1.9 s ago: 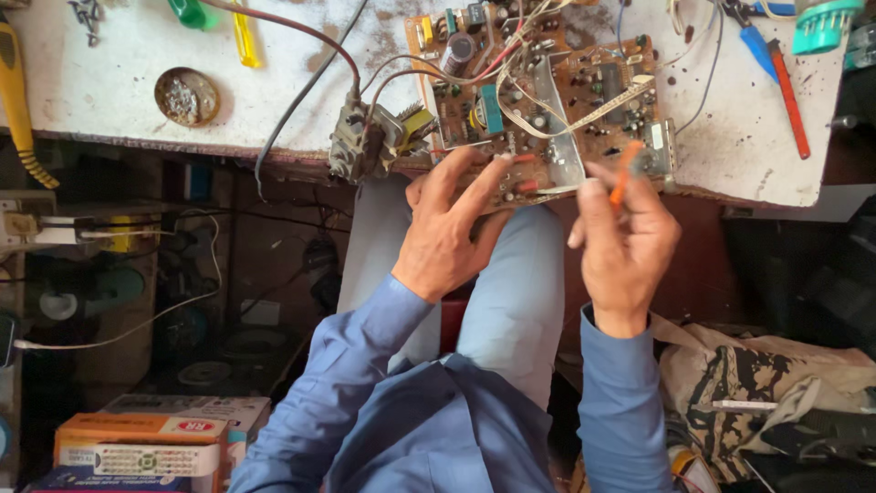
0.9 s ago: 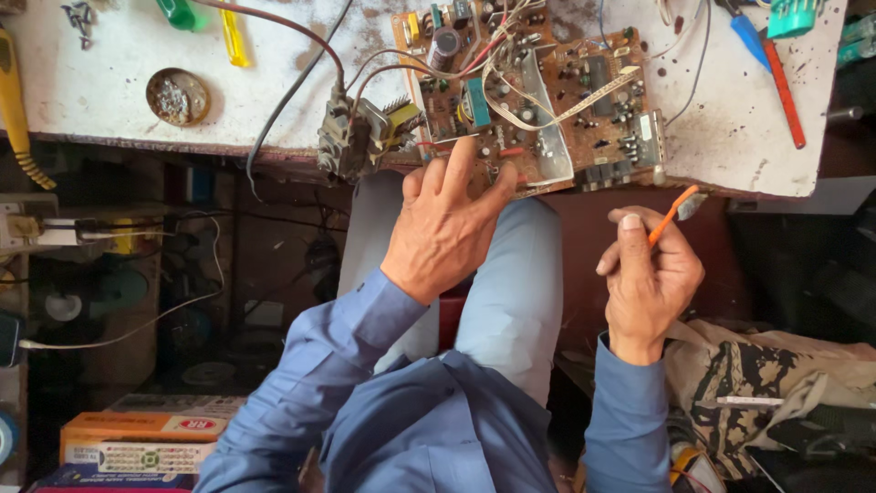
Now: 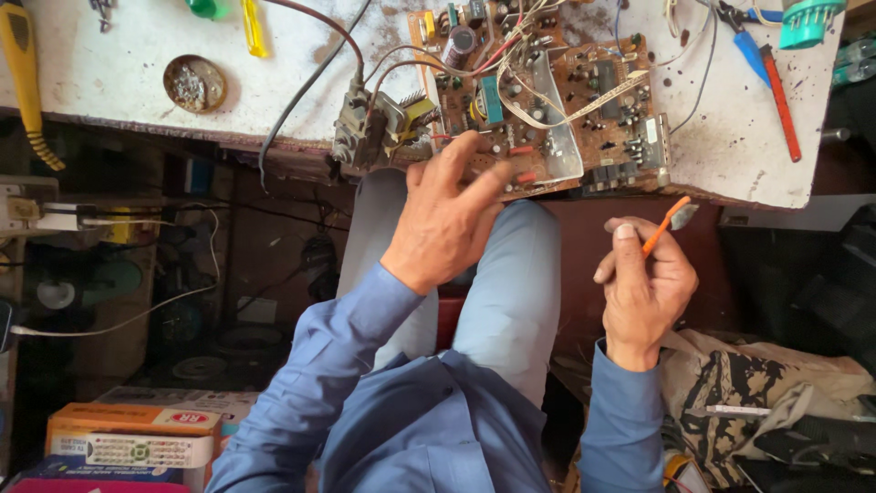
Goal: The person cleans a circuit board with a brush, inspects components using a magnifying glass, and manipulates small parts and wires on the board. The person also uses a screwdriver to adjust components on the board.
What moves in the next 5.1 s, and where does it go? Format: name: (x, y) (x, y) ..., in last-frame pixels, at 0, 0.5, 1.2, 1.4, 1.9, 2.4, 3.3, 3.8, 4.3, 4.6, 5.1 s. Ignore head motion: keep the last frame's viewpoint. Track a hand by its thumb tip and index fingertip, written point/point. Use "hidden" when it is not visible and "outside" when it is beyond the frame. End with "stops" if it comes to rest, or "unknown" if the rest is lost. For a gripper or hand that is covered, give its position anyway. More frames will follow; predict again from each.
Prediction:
orange toothbrush: (664, 226) (656, 227) (656, 221) (676, 217) (717, 198) (692, 194) (556, 200) (504, 176) (507, 177) (508, 179) (509, 185)
large circuit board: (538, 101) (542, 98) (539, 97) (536, 95) (531, 106) (535, 109) (521, 103) (513, 108) stops
left hand: (496, 207)/(511, 168) (493, 195)/(520, 153) (494, 208)/(497, 153) (476, 209)/(463, 175) (457, 208)/(450, 185) (442, 204)/(450, 189) (456, 206)/(450, 198) (452, 209)/(444, 202) stops
right hand: (624, 229)/(616, 225) (618, 231)/(610, 227) (619, 233)/(614, 228) (641, 220)/(636, 215) (680, 194)/(673, 194) (667, 184)/(650, 189) (538, 215)/(517, 175) (514, 203)/(512, 161) (512, 219)/(506, 162) (514, 206)/(513, 159) (515, 218)/(500, 166)

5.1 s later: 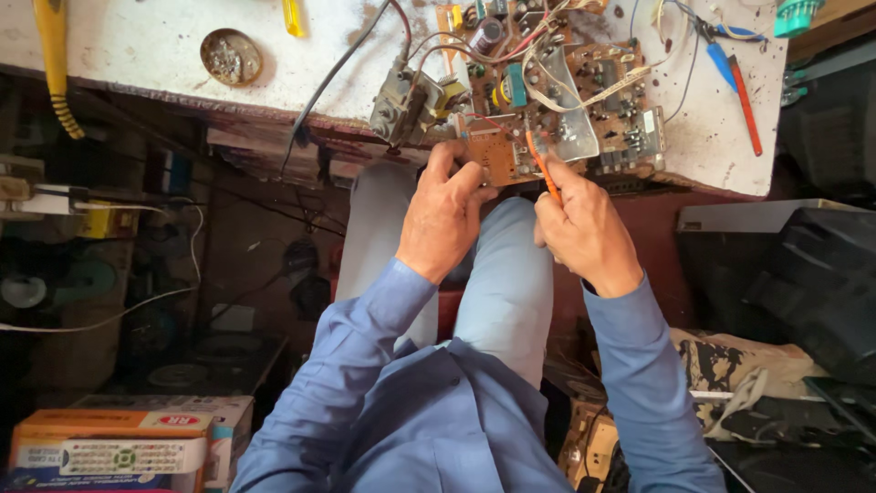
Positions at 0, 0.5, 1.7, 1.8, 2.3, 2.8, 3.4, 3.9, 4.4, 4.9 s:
orange toothbrush: (542, 167) (695, 191) (686, 241) (684, 244) (667, 248) (642, 229) (609, 212) (688, 186) (655, 195) (646, 221)
large circuit board: (553, 93) (556, 97) (571, 101) (574, 102) (562, 98) (566, 94) (554, 97) (547, 87) (553, 75) (557, 96)
left hand: (488, 193)/(478, 184) (493, 198)/(493, 172) (535, 140)/(524, 144) (531, 140)/(520, 145) (511, 146)/(503, 148) (540, 141)/(551, 119) (500, 218)/(512, 177) (498, 189)/(507, 154) (518, 189)/(513, 153) (528, 138)/(513, 147)
right hand: (549, 198)/(532, 150) (654, 192)/(641, 181) (659, 245)/(635, 245) (657, 248)/(632, 246) (644, 253)/(619, 252) (628, 250)/(616, 237) (604, 234)/(595, 214) (676, 204)/(677, 184) (648, 212)/(637, 201) (644, 241)/(636, 228)

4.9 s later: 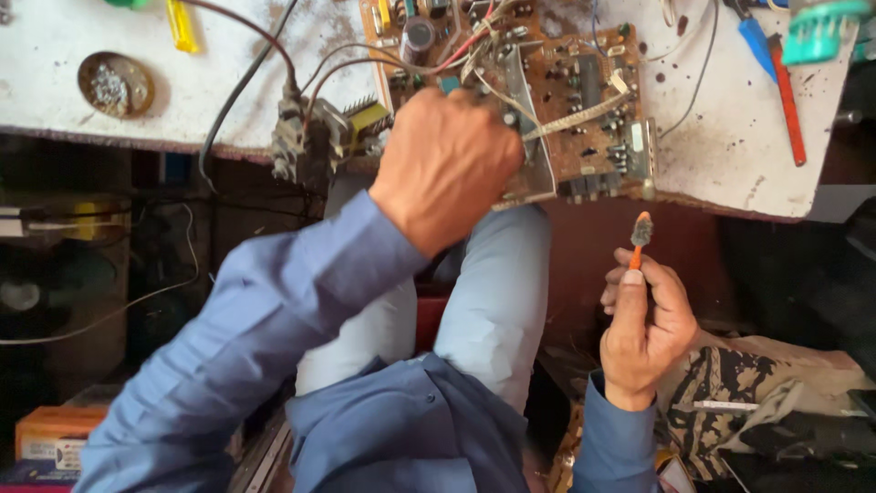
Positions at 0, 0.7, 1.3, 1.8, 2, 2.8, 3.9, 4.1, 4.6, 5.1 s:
orange toothbrush: (638, 249) (649, 274) (551, 253) (690, 235) (689, 213) (674, 176) (478, 203) stops
large circuit board: (520, 107) (523, 106) (499, 116) (503, 113) (504, 117) (517, 102) stops
left hand: (487, 158)/(469, 170) (491, 145)/(509, 140) (439, 246)/(426, 209) (423, 232)/(416, 216) (424, 233)/(419, 216) (424, 216)/(424, 203) stops
right hand: (634, 274)/(625, 257) (647, 299)/(637, 281) (568, 287)/(571, 258) (652, 258)/(669, 246) (657, 211)/(651, 209) (646, 188)/(638, 176) (483, 241)/(483, 232) (484, 245)/(483, 236) (484, 237)/(489, 231) (486, 236)/(487, 227)

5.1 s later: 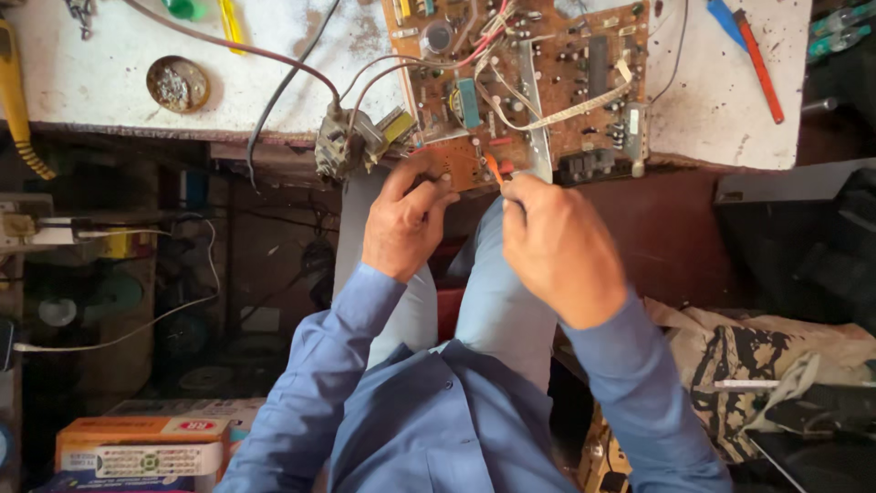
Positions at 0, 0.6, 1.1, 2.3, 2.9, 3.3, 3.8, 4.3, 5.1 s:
orange toothbrush: (495, 171) (649, 212) (688, 179) (760, 154) (745, 151) (743, 139) (739, 135) stops
large circuit board: (523, 85) (524, 74) (519, 83) (541, 29) (533, 24) (535, 16) (531, 8) stops
left hand: (452, 195)/(448, 184) (449, 187)/(446, 170) (451, 199)/(447, 178) outside outside (401, 13)/outside (435, 48)/outside (480, 92)/outside (483, 100)/outside
right hand: (506, 200)/(506, 194) (639, 239)/(636, 225) (658, 165)/(678, 132) (695, 100)/(739, 66) (697, 96)/(738, 82) (698, 92)/(746, 60) (697, 76)/(733, 60) (701, 89)/(730, 62) (695, 80)/(730, 54)

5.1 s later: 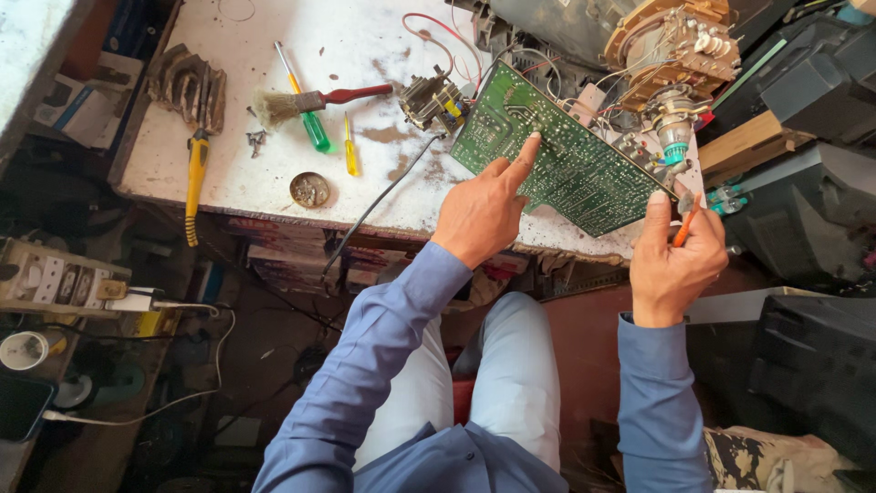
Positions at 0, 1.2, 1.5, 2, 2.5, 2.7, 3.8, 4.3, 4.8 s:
orange toothbrush: (686, 223) (681, 222) (681, 224) (678, 228) (673, 231) (674, 232) (615, 274) (617, 276) (648, 329)
large circuit board: (554, 153) (547, 151) (547, 153) (548, 154) (545, 156) (544, 157) (513, 199) (508, 191) (478, 186)
left hand: (524, 204)/(532, 132) outside/(490, 474) outside/(469, 487) outside/(483, 482) outside/(488, 492) (527, 396)/(503, 373) (465, 251)/(447, 234) (462, 255)/(449, 242) (441, 316)/(429, 295)
right hand: (656, 193)/(672, 181) (656, 194)/(671, 183) (655, 194)/(672, 182) (653, 198)/(673, 184) (647, 198)/(669, 182) (647, 199)/(670, 183) (598, 259)/(605, 243) (609, 260)/(612, 242) (585, 296)/(585, 284)

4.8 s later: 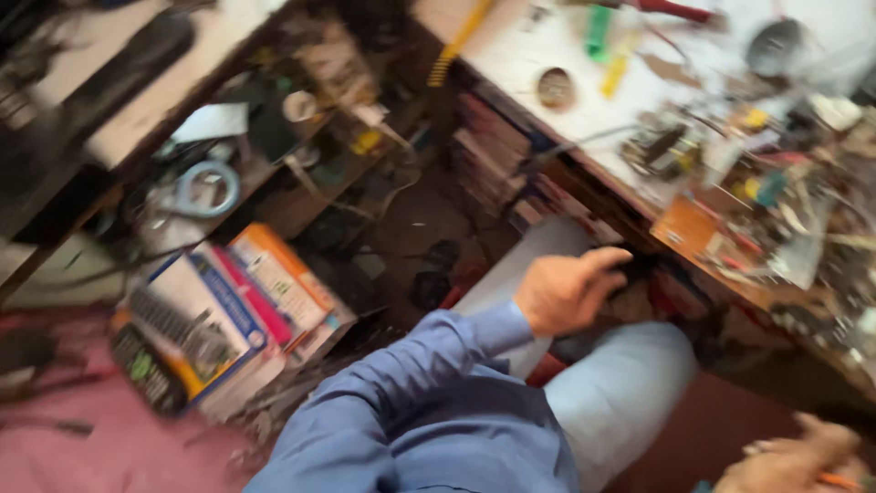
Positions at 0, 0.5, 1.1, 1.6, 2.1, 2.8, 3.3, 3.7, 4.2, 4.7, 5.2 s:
orange toothbrush: (842, 482) (619, 323) (710, 308) hidden hidden (710, 264) hidden hidden hidden (690, 287) (679, 289)
small white cup: (298, 107) (298, 107) (298, 107) (298, 107) (272, 123) (241, 162) (233, 164) (239, 177) (239, 177) (239, 177) hidden
left hand: (609, 292)/(613, 266) (531, 332)/(548, 278) (349, 208)/(343, 209) (306, 124)/(252, 112) (267, 122)/(257, 126) (236, 164)/(209, 156) (244, 163)/(192, 163) (282, 112)/(265, 114) (281, 90)/(277, 94) (273, 94)/(268, 96) (250, 81)/(238, 79)
right hand: (787, 392)/(795, 383) (561, 307)/(567, 243) (662, 284)/(656, 278) (680, 275)/(675, 274) (664, 268)/(665, 263) (646, 264)/(649, 265) (641, 263)/(646, 260) (625, 254)/(626, 253) (626, 262)/(628, 264) (635, 277)/(637, 277) (628, 276)/(633, 279)

